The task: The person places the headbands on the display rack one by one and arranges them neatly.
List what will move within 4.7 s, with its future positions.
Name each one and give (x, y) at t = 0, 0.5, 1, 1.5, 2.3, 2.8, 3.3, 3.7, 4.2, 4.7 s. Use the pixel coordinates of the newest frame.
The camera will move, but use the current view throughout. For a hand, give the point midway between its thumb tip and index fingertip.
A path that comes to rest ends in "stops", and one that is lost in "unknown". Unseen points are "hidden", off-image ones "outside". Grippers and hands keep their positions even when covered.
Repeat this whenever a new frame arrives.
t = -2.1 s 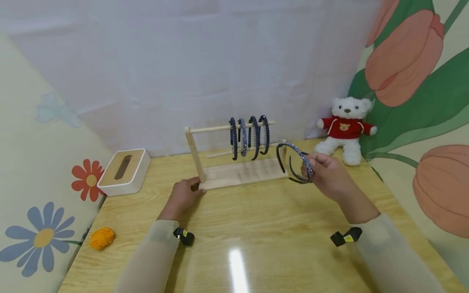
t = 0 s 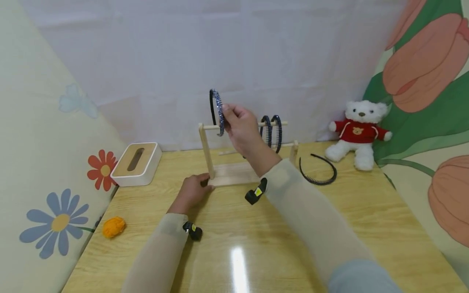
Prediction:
blue sparkly rhinestone headband: (217, 112) (211, 131) (210, 137) stops
right hand: (207, 109) (198, 127) (197, 134) (197, 134) (195, 136) (195, 136) (198, 143) (208, 158) (248, 191) (309, 176)

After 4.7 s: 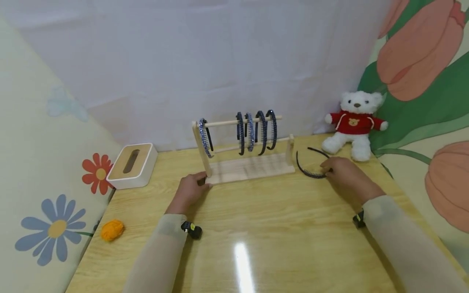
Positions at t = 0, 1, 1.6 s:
black toothed headband: (314, 164) (328, 164) (321, 134)
right hand: (306, 170) (312, 160) (317, 124)

